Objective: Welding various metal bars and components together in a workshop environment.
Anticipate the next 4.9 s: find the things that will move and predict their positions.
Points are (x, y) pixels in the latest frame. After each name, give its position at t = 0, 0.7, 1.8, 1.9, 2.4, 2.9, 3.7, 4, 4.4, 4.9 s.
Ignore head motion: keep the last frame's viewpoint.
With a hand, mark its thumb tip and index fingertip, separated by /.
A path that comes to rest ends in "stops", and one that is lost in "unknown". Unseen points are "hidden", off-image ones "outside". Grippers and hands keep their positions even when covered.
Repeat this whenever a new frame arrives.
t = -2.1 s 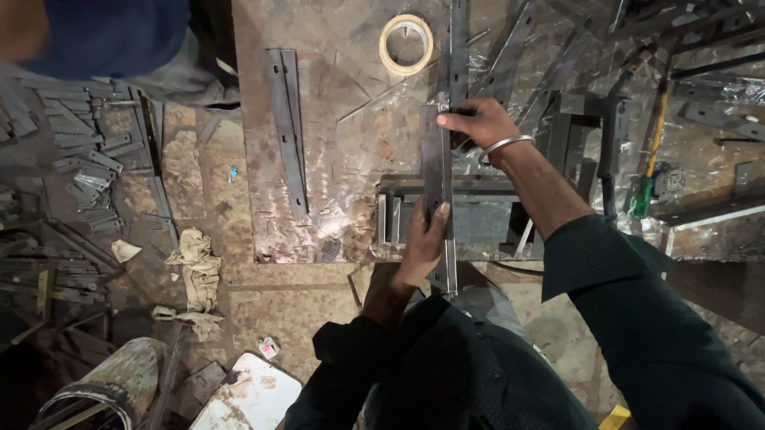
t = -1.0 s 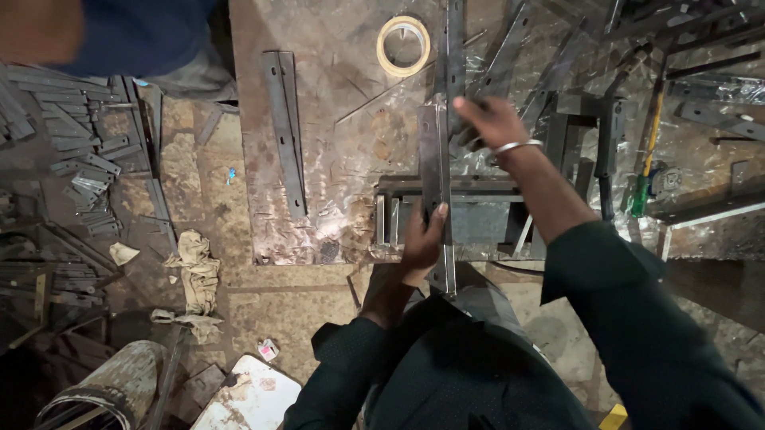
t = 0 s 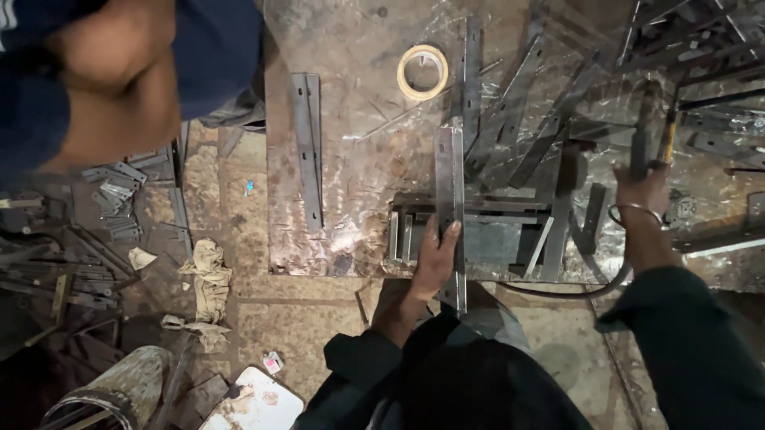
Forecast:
slotted steel bar assembly: (451, 215) (444, 213) (447, 214) (448, 214) (450, 212) (453, 211) (451, 214) (443, 208) (442, 196) (447, 164)
MIG welding torch: (639, 149) (520, 194) (403, 200) (403, 200) (396, 196) (394, 196) (583, 189) (645, 168) (627, 184) (632, 229)
left hand: (456, 223)/(454, 212) (450, 221)/(446, 224) (449, 220)/(449, 213) (450, 220)/(450, 213) (454, 218)/(444, 208) (455, 216)/(452, 210) (455, 222)/(455, 218) (448, 216)/(447, 210) (447, 206)/(443, 208) (456, 205)/(447, 201)
right hand: (612, 166)/(657, 159) (558, 224)/(555, 239) (498, 225)/(501, 241) (498, 225)/(502, 240) (497, 222)/(500, 234) (498, 223)/(499, 231) (595, 188)/(594, 199) (626, 162)/(648, 170) (578, 181)/(611, 172) (506, 242)/(504, 236)

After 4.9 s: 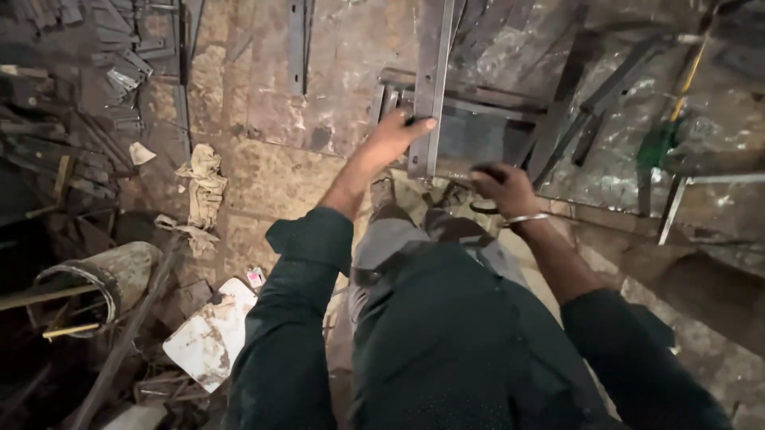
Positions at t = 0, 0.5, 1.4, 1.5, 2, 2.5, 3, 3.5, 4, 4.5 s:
slotted steel bar assembly: (430, 78) (445, 90) (447, 92) (448, 92) (449, 97) (450, 99) (451, 100) (449, 100) (445, 104) (441, 110)
MIG welding torch: (612, 87) (612, 87) (612, 87) (612, 87) (612, 87) (612, 87) (612, 87) (612, 87) (612, 87) (606, 102)
left hand: (432, 123)/(424, 122) (452, 122)/(444, 119) (455, 123)/(444, 125) (455, 124)/(447, 126) (454, 125)/(450, 128) (456, 129)/(447, 132) (455, 131)/(447, 135) (455, 131)/(446, 137) (450, 137)/(441, 137) (447, 140)/(439, 138)
right hand: (476, 172)/(477, 168) (451, 165)/(454, 165) (451, 171)/(458, 167) (448, 172)/(458, 167) (448, 175)/(457, 172) (451, 178)/(459, 176) (451, 183)/(459, 180) (446, 187)/(460, 179) (610, 126)/(643, 120) (635, 118)/(641, 123)

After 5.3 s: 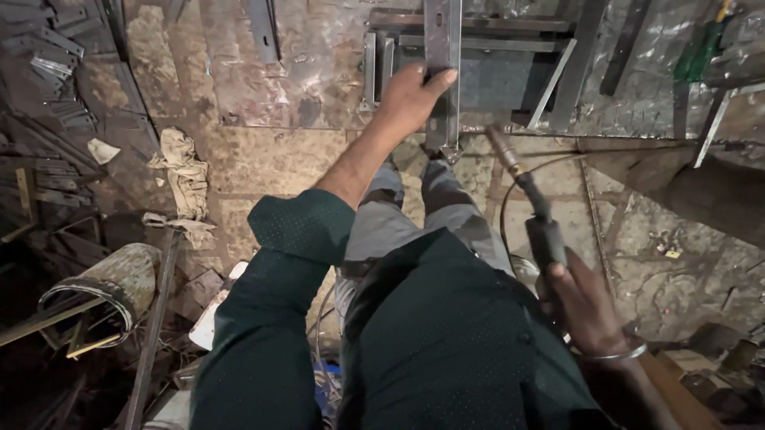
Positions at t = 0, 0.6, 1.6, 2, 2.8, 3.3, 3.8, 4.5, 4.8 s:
slotted steel bar assembly: (443, 44) (446, 41) (448, 30) (443, 33) (423, 35) (416, 29) (409, 21) (450, 52) (463, 59)
MIG welding torch: (544, 233) (511, 235) (511, 231) (539, 230) (562, 230) (575, 236) (571, 238) (570, 221) (577, 202)
left hand: (454, 75)/(441, 78) (457, 73)/(441, 76) (448, 70)/(446, 65) (455, 83)/(445, 74) (434, 84)/(432, 80) (418, 80)/(407, 78) (408, 73)/(408, 71) (463, 80)/(467, 90) (465, 79)/(472, 92)
right hand: (555, 262)/(542, 265) (532, 267)/(521, 271) (528, 259)/(524, 265) (548, 251)/(539, 248) (570, 235)/(562, 234) (589, 230)/(581, 239) (590, 225)/(583, 231) (579, 226)/(569, 234) (577, 226)/(566, 227)

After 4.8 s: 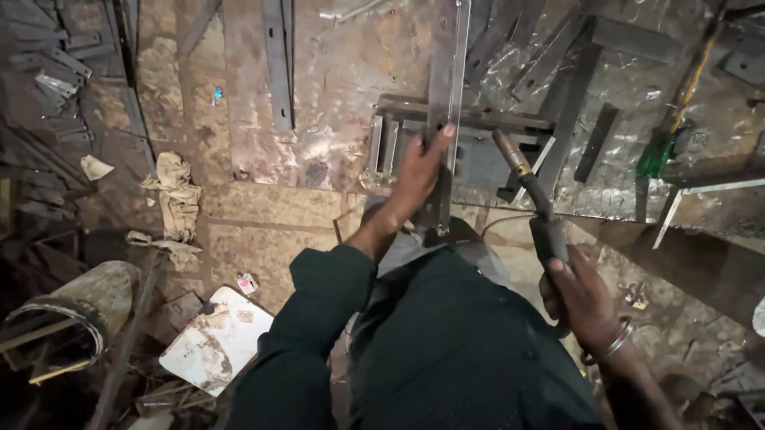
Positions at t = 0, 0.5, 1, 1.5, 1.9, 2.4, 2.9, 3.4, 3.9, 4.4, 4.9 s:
slotted steel bar assembly: (447, 113) (438, 131) (447, 119) (451, 119) (453, 119) (456, 119) (458, 119) (460, 115) stops
MIG welding torch: (547, 232) (551, 238) (552, 230) (524, 229) (515, 226) (512, 224) stops
left hand: (449, 130)/(455, 141) (448, 95)/(442, 96) (451, 125)/(447, 121) (471, 154)/(472, 161) (472, 159)/(468, 171) (473, 161)/(469, 175) (469, 169)/(473, 157) (466, 168)/(479, 155) (470, 149)/(473, 155) stops
right hand: (555, 261)/(545, 262) (558, 267)/(549, 266) (560, 259)/(548, 260) (536, 258)/(528, 259) (527, 256)/(520, 259) (524, 252)/(520, 260) (523, 250)/(522, 252) stops

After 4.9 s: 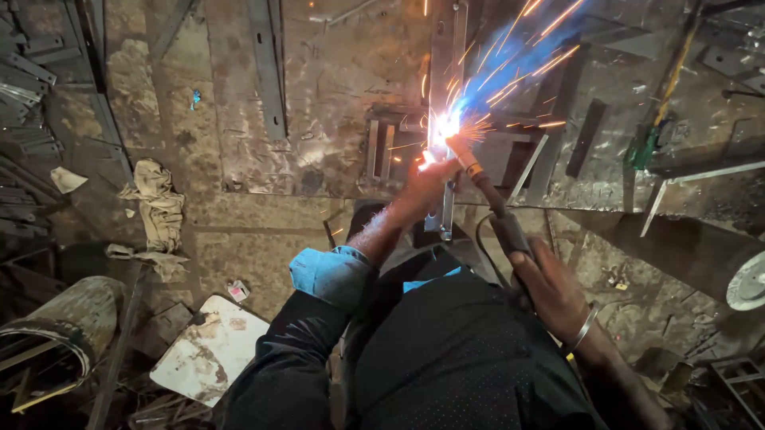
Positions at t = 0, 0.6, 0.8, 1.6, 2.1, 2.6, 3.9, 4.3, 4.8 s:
slotted steel bar assembly: (445, 118) (448, 115) (446, 115) (460, 167) stops
MIG welding torch: (506, 227) (579, 211) (574, 214) (544, 180) (522, 169) (521, 172) (528, 172) (523, 174) (522, 176)
left hand: (457, 159)/(463, 160) (466, 152)/(458, 163) (467, 149)/(459, 161) (452, 164)/(438, 155) (523, 191)/(508, 192) (518, 189)/(510, 181) (522, 188)/(510, 184) stops
right hand: (518, 253)/(512, 254) (583, 237)/(568, 241) (577, 240)/(563, 242) (549, 208)/(541, 225) (531, 201)/(522, 209) stops

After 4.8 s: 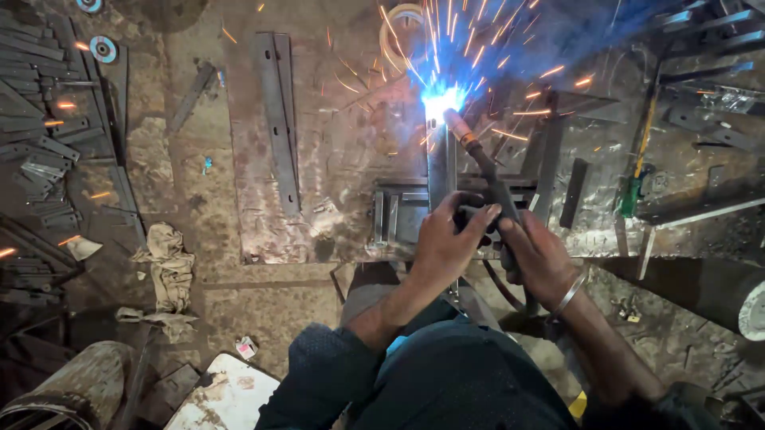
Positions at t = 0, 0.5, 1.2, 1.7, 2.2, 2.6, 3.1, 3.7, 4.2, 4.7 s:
MIG welding torch: (498, 195) (503, 190) (459, 199) (450, 198) (446, 203) stops
left hand: (494, 209)/(485, 206) (495, 208)/(486, 200) (453, 228)/(462, 224) (452, 227)/(463, 231) (443, 226)/(458, 222) (443, 223)/(458, 214) (448, 222)/(460, 220) (437, 221)/(452, 211) (446, 224)/(462, 232) (444, 225)/(462, 219)
right hand: (505, 222)/(499, 231) (512, 213)/(504, 223) (495, 225)/(495, 215) (495, 219)/(494, 211) (488, 221)/(492, 201) (489, 216)/(495, 211) (495, 219)/(493, 197) (483, 216)/(488, 212) (490, 214)/(490, 205) (485, 220)/(485, 215)

